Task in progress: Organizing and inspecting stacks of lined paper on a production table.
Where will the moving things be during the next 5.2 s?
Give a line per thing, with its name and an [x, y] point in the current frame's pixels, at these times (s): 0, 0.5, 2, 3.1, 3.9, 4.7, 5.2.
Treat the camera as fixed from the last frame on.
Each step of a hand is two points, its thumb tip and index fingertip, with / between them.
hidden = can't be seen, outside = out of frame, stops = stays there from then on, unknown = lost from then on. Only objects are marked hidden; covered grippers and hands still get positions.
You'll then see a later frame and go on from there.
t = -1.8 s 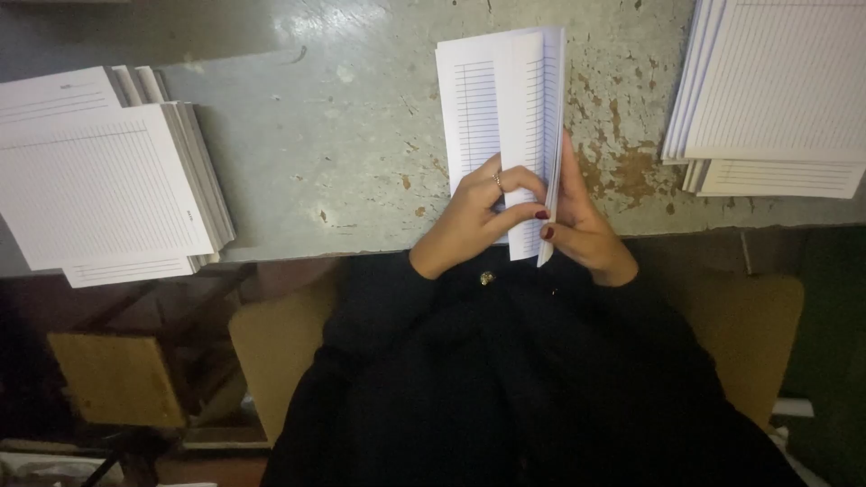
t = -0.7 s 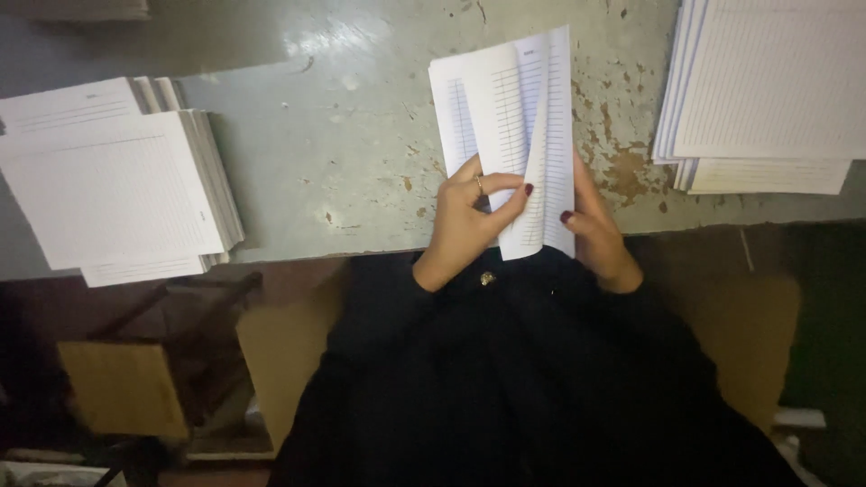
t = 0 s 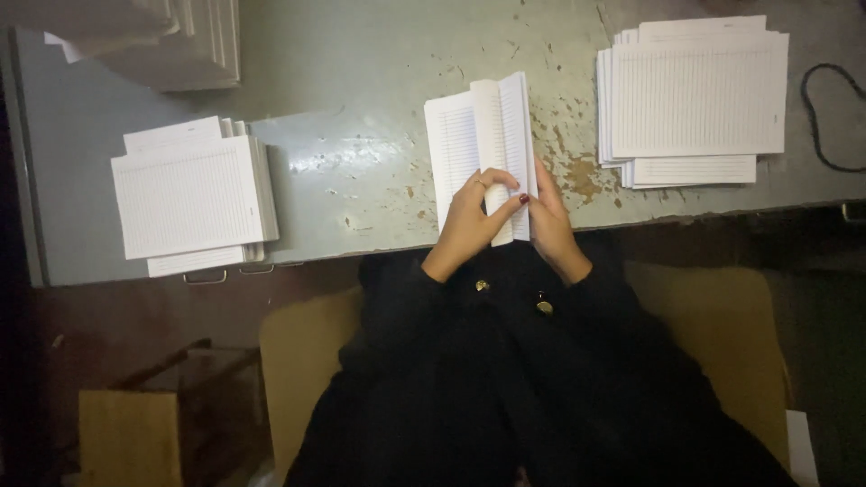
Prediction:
bundle of lined paper sheets: [482, 157] [483, 157] [479, 156] [468, 156] [492, 167] [505, 178] [499, 206]
left hand: [526, 197]/[517, 185] [524, 208]/[509, 185] [485, 188]/[498, 172] [430, 180]/[419, 158] [430, 205]/[448, 183] [486, 209]/[485, 157] [470, 226]/[427, 180]
right hand: [524, 190]/[536, 151] [532, 186]/[534, 155] [534, 185]/[523, 182] [518, 201]/[518, 178] [533, 186]/[531, 174] [535, 184]/[533, 164] [520, 195]/[533, 160]

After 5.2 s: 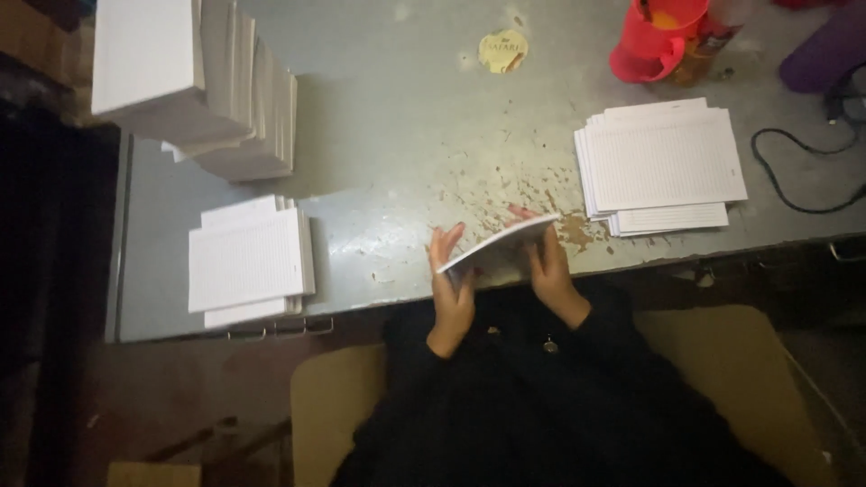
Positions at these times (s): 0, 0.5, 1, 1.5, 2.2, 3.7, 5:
bundle of lined paper sheets: [499, 246] [498, 253] [481, 206] [483, 204] [503, 208] [478, 203] [491, 210]
left hand: [475, 263]/[438, 226] [453, 253]/[465, 245] [456, 237]/[442, 219] [473, 222]/[481, 208] [482, 229]/[480, 211] [510, 218]/[503, 204] [513, 220]/[507, 204]
right hand: [517, 238]/[524, 209] [523, 238]/[513, 230] [526, 241]/[525, 228] [499, 249]/[504, 222] [527, 231]/[532, 200] [504, 233]/[515, 199] [528, 240]/[537, 214]

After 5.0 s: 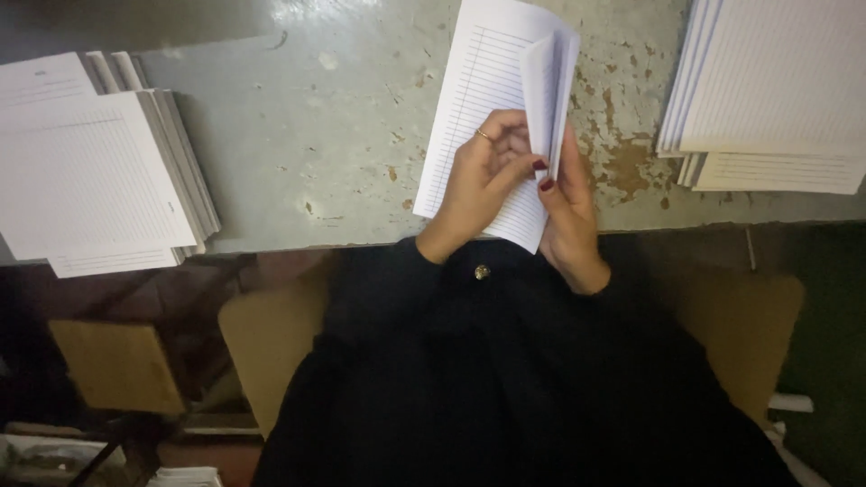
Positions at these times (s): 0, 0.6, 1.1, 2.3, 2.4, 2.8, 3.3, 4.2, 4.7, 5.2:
left hand: [537, 156]/[532, 121] [537, 154]/[534, 122] [534, 148]/[546, 132] [520, 152]/[487, 81] [515, 148]/[541, 126] [550, 159]/[544, 123] stops

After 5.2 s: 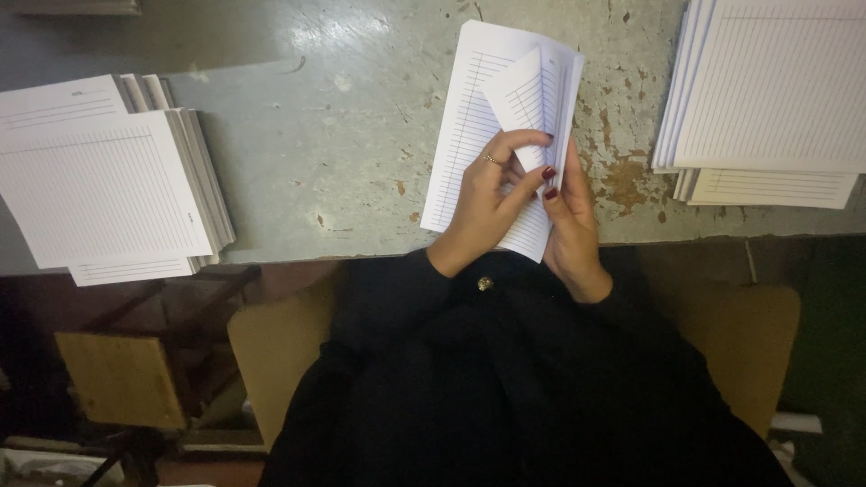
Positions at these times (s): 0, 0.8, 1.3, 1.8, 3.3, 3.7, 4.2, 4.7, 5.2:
left hand: [547, 169]/[546, 139] [545, 166]/[545, 136] [532, 164]/[497, 96] [555, 171]/[548, 139] [548, 167]/[547, 140] [550, 167]/[547, 138] [552, 166]/[549, 138] [552, 166]/[549, 136] [540, 166]/[524, 116]

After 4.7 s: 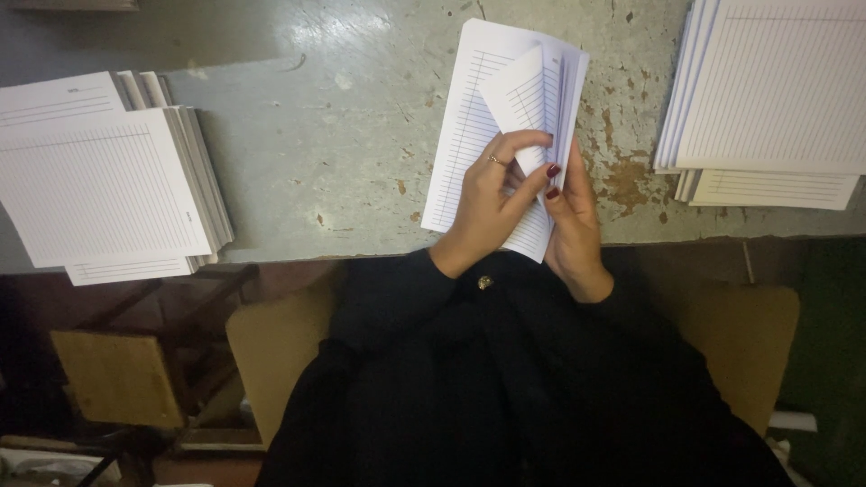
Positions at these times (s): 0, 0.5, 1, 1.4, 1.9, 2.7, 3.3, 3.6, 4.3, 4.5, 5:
left hand: [554, 167]/[551, 137] [542, 167]/[527, 116] [536, 168]/[510, 102] [536, 167]/[510, 102] [526, 167]/[546, 123] [550, 170]/[541, 116] [524, 163]/[517, 103] [559, 173]/[535, 105] [553, 174]/[539, 113] [550, 172]/[540, 114] [545, 167]/[542, 116]

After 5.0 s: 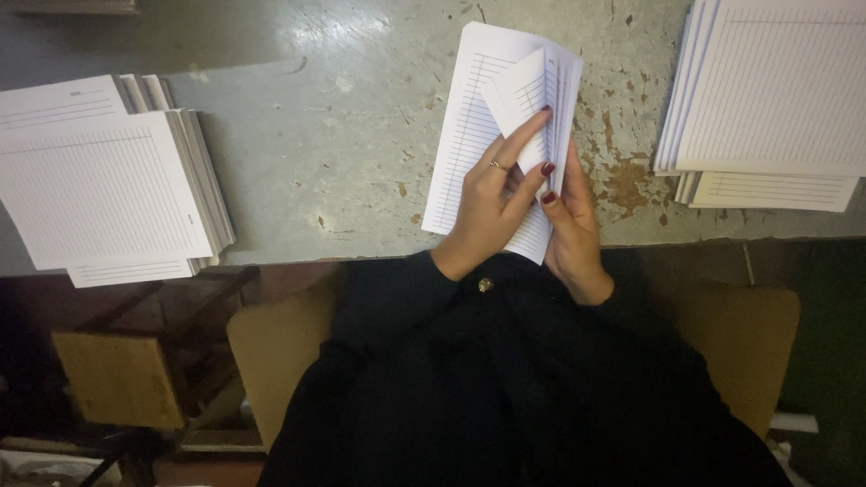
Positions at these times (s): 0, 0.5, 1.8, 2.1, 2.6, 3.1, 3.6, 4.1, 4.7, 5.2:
left hand: [545, 169]/[541, 119] [551, 173]/[542, 118] [537, 169]/[542, 123] [523, 164]/[538, 126] [555, 182]/[538, 126] [552, 180]/[540, 123] [551, 180]/[540, 124] [546, 178]/[537, 125] [541, 178]/[536, 123] [516, 172]/[533, 124]
right hand: [547, 191]/[570, 137] [546, 191]/[570, 138] [571, 182]/[566, 154] [568, 182]/[558, 164] [565, 186]/[543, 175] [562, 187]/[540, 173] [561, 190]/[548, 167] [562, 192]/[553, 169] [556, 193]/[548, 170] [552, 194]/[545, 170]

